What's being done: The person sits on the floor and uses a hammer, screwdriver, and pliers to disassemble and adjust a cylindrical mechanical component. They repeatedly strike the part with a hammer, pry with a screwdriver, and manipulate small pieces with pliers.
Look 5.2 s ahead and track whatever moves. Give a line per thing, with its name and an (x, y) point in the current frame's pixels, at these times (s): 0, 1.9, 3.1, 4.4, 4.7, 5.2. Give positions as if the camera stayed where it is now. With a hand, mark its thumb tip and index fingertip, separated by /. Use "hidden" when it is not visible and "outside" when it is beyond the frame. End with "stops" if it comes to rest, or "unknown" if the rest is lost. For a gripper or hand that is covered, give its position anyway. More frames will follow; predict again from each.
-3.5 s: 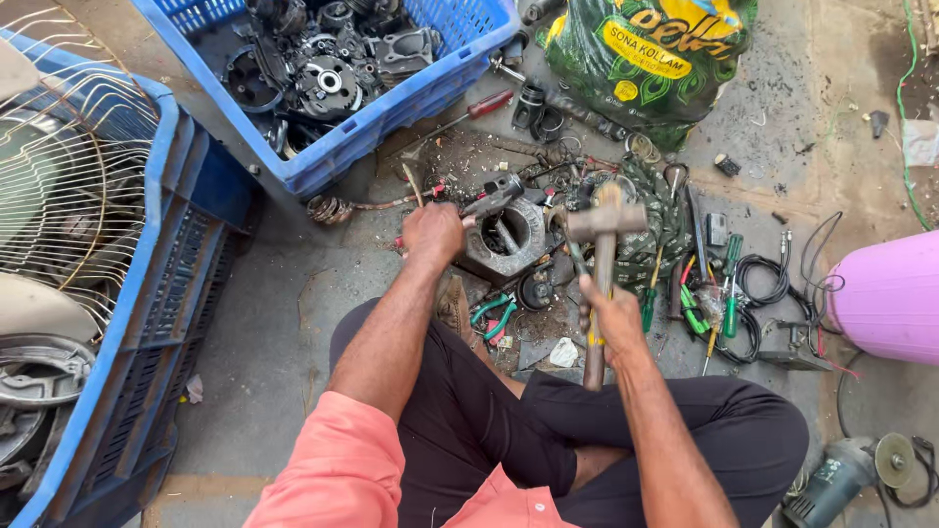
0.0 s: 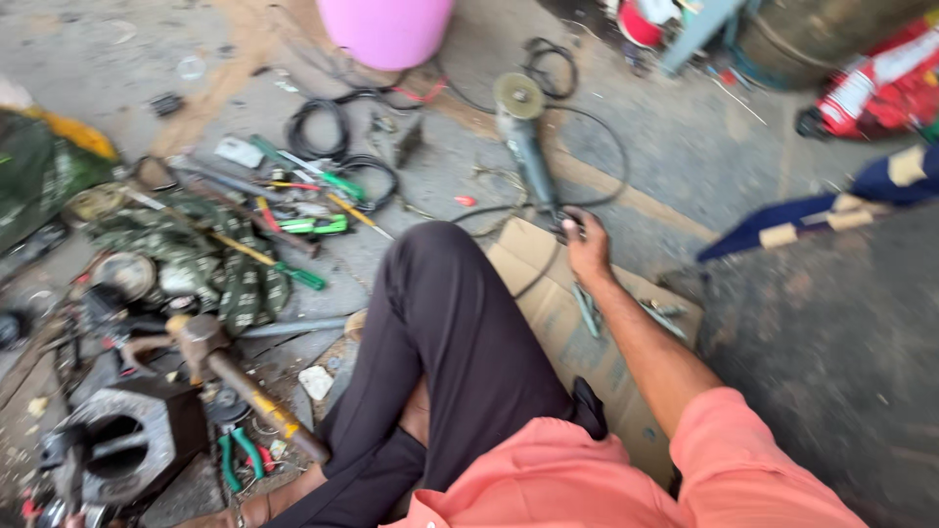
wooden-handled hammer: (239, 381) (239, 381) (239, 381) (221, 391) outside outside
red-handled pliers: (70, 491) outside (107, 522) (98, 497) (112, 495) (99, 488)
cylindrical metal component: (62, 444) hidden (89, 457) (65, 456) (80, 455) (56, 453)
left hand: (137, 494)/(92, 496) outside outside (105, 508)/(97, 526) (102, 518)/(106, 523) (106, 511)/(108, 516)
right hand: (568, 221)/(569, 207) (625, 224)/(627, 219) (76, 461)/(76, 435) (230, 417)/(242, 403) (61, 491)/(80, 470) (10, 461)/(74, 441)

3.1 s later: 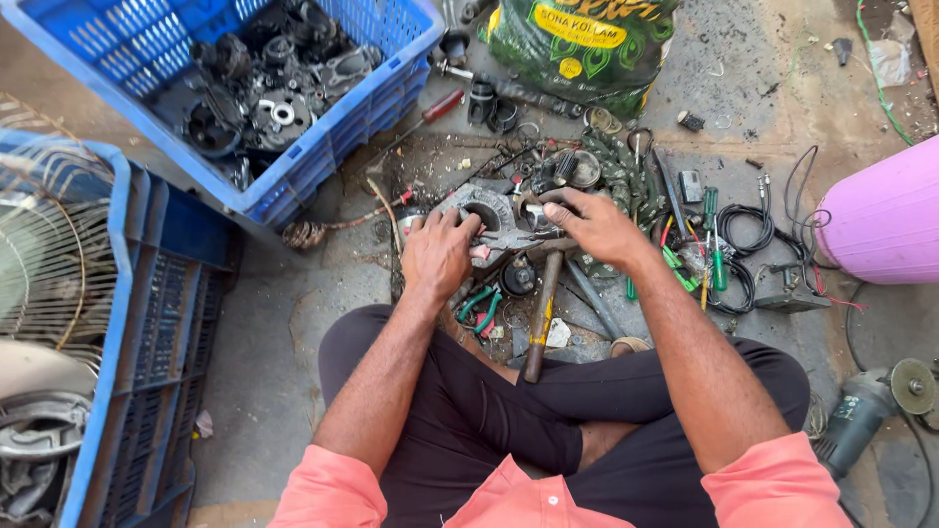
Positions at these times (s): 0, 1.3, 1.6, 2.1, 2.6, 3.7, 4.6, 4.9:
wooden-handled hammer: (547, 296) (557, 264) (541, 175) (536, 149) (503, 168) (514, 205) (526, 219) (588, 268)
red-handled pliers: (491, 245) (451, 219) (454, 226) (455, 216) (449, 218) (454, 224) (457, 218) (455, 212)
cylindrical metal component: (540, 217) (476, 188) (478, 196) (476, 182) (467, 187) hidden (474, 186) (477, 178)
left hand: (486, 244)/(474, 229) (448, 227)/(430, 227) (440, 228)/(432, 231) (442, 227)/(435, 229) (441, 226)/(432, 228) (445, 230)/(438, 232) (447, 226)/(434, 227) (437, 226)/(433, 221)
right hand: (547, 214)/(545, 202) (537, 278)/(543, 280) (541, 219)/(534, 217) (545, 181)/(538, 202) (516, 184)/(524, 207) (514, 201)/(535, 215) (534, 219)/(538, 246) (567, 284)/(574, 290)

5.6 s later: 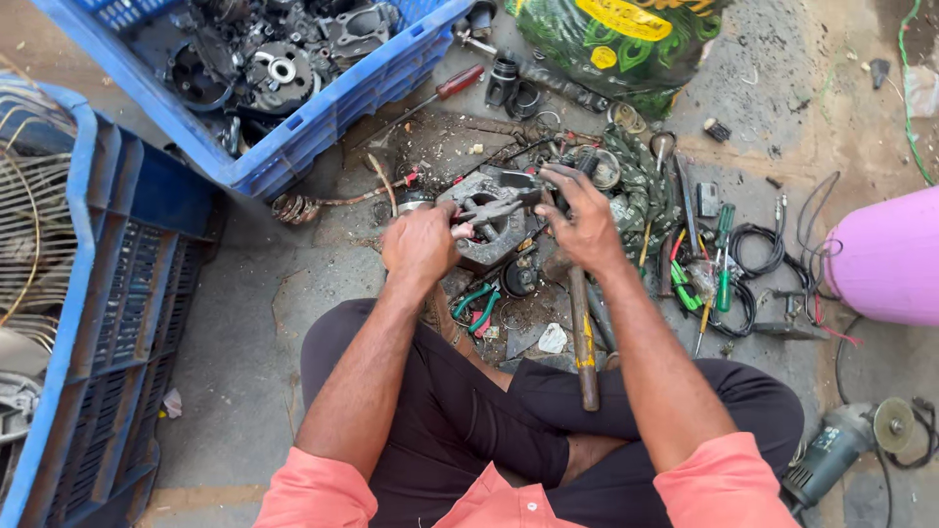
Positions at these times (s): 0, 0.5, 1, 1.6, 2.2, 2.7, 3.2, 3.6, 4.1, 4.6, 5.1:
red-handled pliers: (474, 220) (478, 220) (441, 174) (443, 170) (442, 170) (443, 169) (444, 185) (439, 180) (446, 183) (443, 205) (498, 255)
cylindrical metal component: (521, 186) (525, 185) (477, 109) (476, 102) (474, 99) (472, 111) (481, 128) (477, 130) (486, 141) (487, 163) (633, 237)
small metal fragment: hidden hidden hidden hidden hidden (549, 227) (682, 271) (763, 339) hidden hidden hidden
left hand: (466, 235)/(451, 217) (466, 231)/(454, 219) (441, 196)/(422, 181) (444, 188)/(424, 184) (444, 191)/(425, 181) (447, 197)/(424, 186) (455, 208)/(435, 198) (453, 214)/(429, 198) (456, 220)/(436, 193) (443, 221)/(433, 208) (488, 266)/(478, 240)
right hand: (536, 208)/(544, 169) (542, 199)/(544, 171) (481, 226)/(470, 215) (461, 220)/(466, 205) (471, 220)/(469, 213) (569, 236)/(561, 239) (683, 269)/(689, 277) (763, 342)/(788, 347) (833, 377)/(850, 381) (728, 106)/(738, 114) (627, 225)/(624, 209)

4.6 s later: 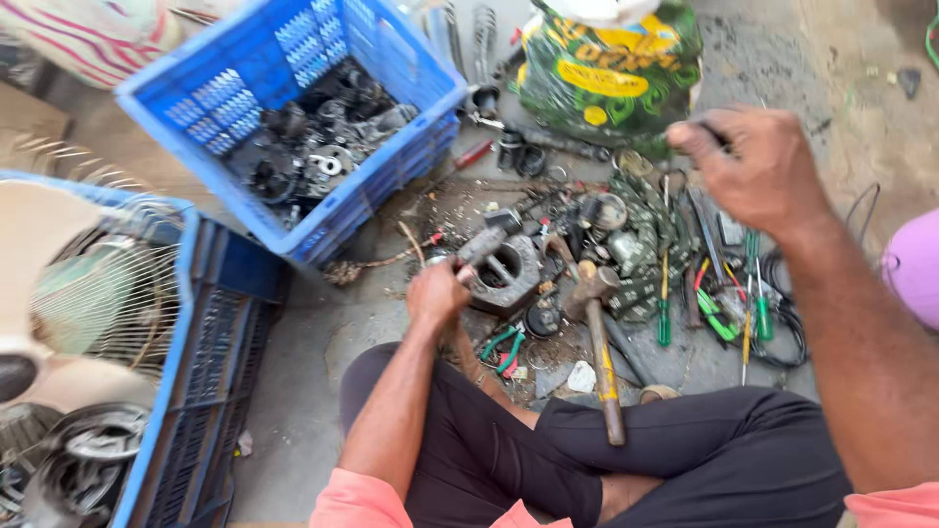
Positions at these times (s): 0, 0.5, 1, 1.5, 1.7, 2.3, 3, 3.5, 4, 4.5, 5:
wooden-handled hammer: (600, 349) (600, 349) (600, 349) (600, 349) (600, 349) (591, 341) (535, 271) (557, 203) (587, 172) (561, 235) (532, 271)
red-handled pliers: (469, 261) (516, 297) (527, 319) (527, 317) (509, 305) (470, 264) (476, 270) (476, 269) (478, 268) (478, 274) (477, 281)
cylindrical metal component: (503, 221) (620, 266) (571, 301) (579, 298) (559, 284) (502, 237) (498, 241) (502, 240) (503, 239) (503, 248) (500, 258)
left hand: (470, 274)/(461, 265) (508, 308)/(497, 286) (522, 324)/(507, 296) (520, 322)/(507, 300) (502, 312)/(491, 290) (471, 278)/(456, 271) (461, 277)/(456, 273) stops
right hand: (677, 147)/(695, 151) (611, 256)/(609, 243) (572, 308)/(564, 289) (566, 296)/(560, 284) (580, 281)/(584, 250) (573, 351)/(577, 358) (538, 267)/(538, 282) (566, 238)/(554, 256) (604, 207)/(586, 222) (575, 230)/(570, 264) (536, 265)/(546, 289)

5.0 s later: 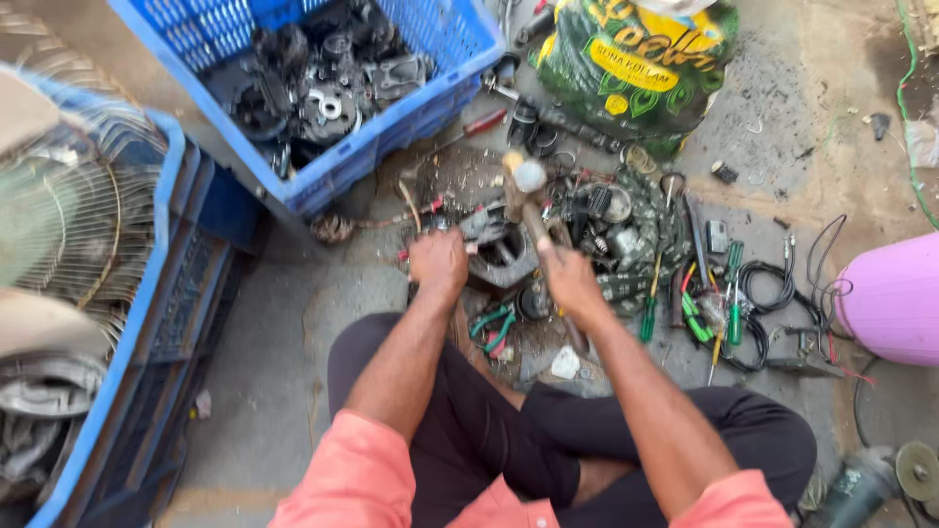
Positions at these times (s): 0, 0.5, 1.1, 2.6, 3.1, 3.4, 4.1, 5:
wooden-handled hammer: (540, 235) (607, 153) (665, 116) (579, 329) (577, 339) stops
red-handled pliers: (472, 239) (474, 230) hidden (495, 212) (496, 221) (502, 216) (501, 211) (515, 240)
green-handled pliers: (494, 323) (494, 323) (494, 323) (494, 323) (494, 323) (499, 315) (585, 280) (601, 317)
cylindrical metal component: (499, 217) (506, 200) (506, 200) (532, 171) (532, 171) (536, 164) (532, 154) (562, 187)
left hand: (458, 237)/(451, 234) (463, 238)/(454, 235) (465, 235)/(454, 231) (507, 251)/(491, 232) (506, 249)/(485, 234) (509, 246)/(488, 229) (509, 242)/(491, 223) (519, 266)/(498, 249)
right hand: (542, 229)/(545, 255) (599, 188)/(584, 206) (669, 150)/(632, 168) (545, 345)/(561, 347) (504, 333)/(519, 330) (491, 331)/(512, 331) (594, 309)/(589, 317) (593, 321)/(572, 310)

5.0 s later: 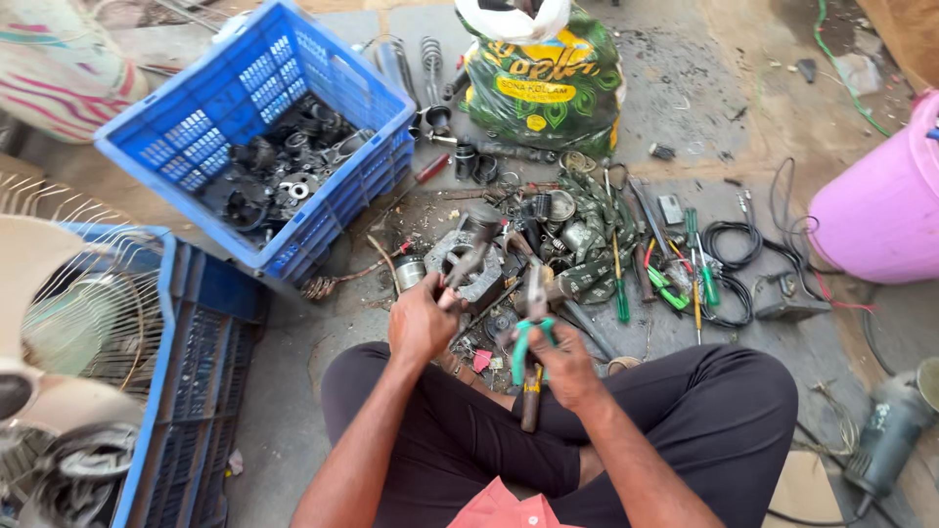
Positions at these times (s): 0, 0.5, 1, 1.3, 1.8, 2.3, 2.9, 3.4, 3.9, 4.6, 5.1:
red-handled pliers: (455, 279) (524, 334) (535, 357) (517, 347) (482, 306) (483, 334) (488, 348) (510, 353) (530, 357) (491, 360) (487, 354)
green-handled pliers: (534, 326) (599, 350) (644, 368) (622, 369) (657, 345) (603, 311) (605, 343) hidden hidden (574, 307) (537, 336)
cylindrical metal component: (481, 224) (576, 272) (596, 307) (575, 302) (533, 267) (543, 289) hidden hidden hidden (483, 281) (486, 279)
left hand: (463, 301)/(443, 290) (523, 356)/(499, 338) (516, 376)/(501, 354) (503, 363)/(488, 339) (481, 325)/(459, 310) (480, 346)/(459, 324) (493, 355)/(481, 329) unknown
right hand: (531, 331)/(517, 327) (587, 374)/(571, 353) (637, 381)/(617, 384) (617, 378)/(600, 389) (664, 359)/(628, 363) (596, 320)/(574, 305) (576, 347)/(567, 332) (505, 297)/(499, 277) (522, 311)/(510, 278) (553, 333)/(540, 311) (529, 359)/(508, 347)

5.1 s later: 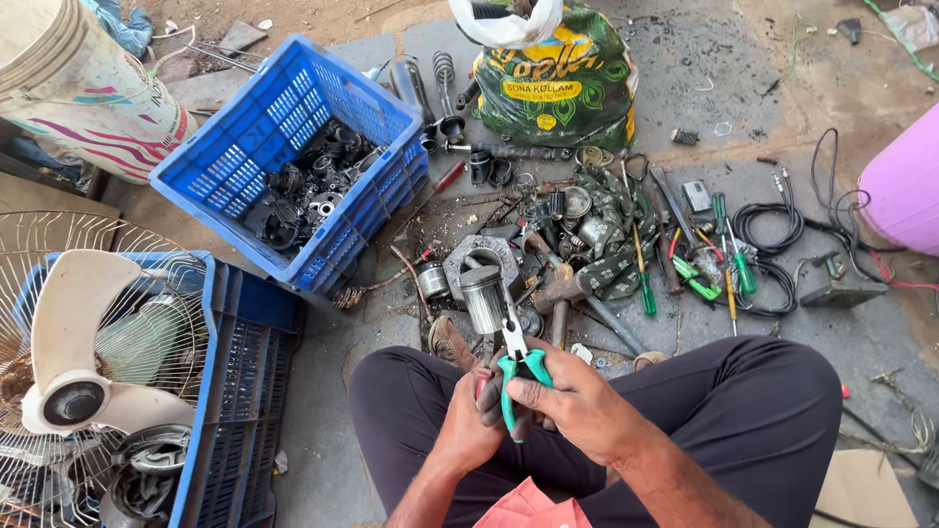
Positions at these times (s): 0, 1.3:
right hand: (512, 383)/(496, 370) (528, 363)/(512, 370)

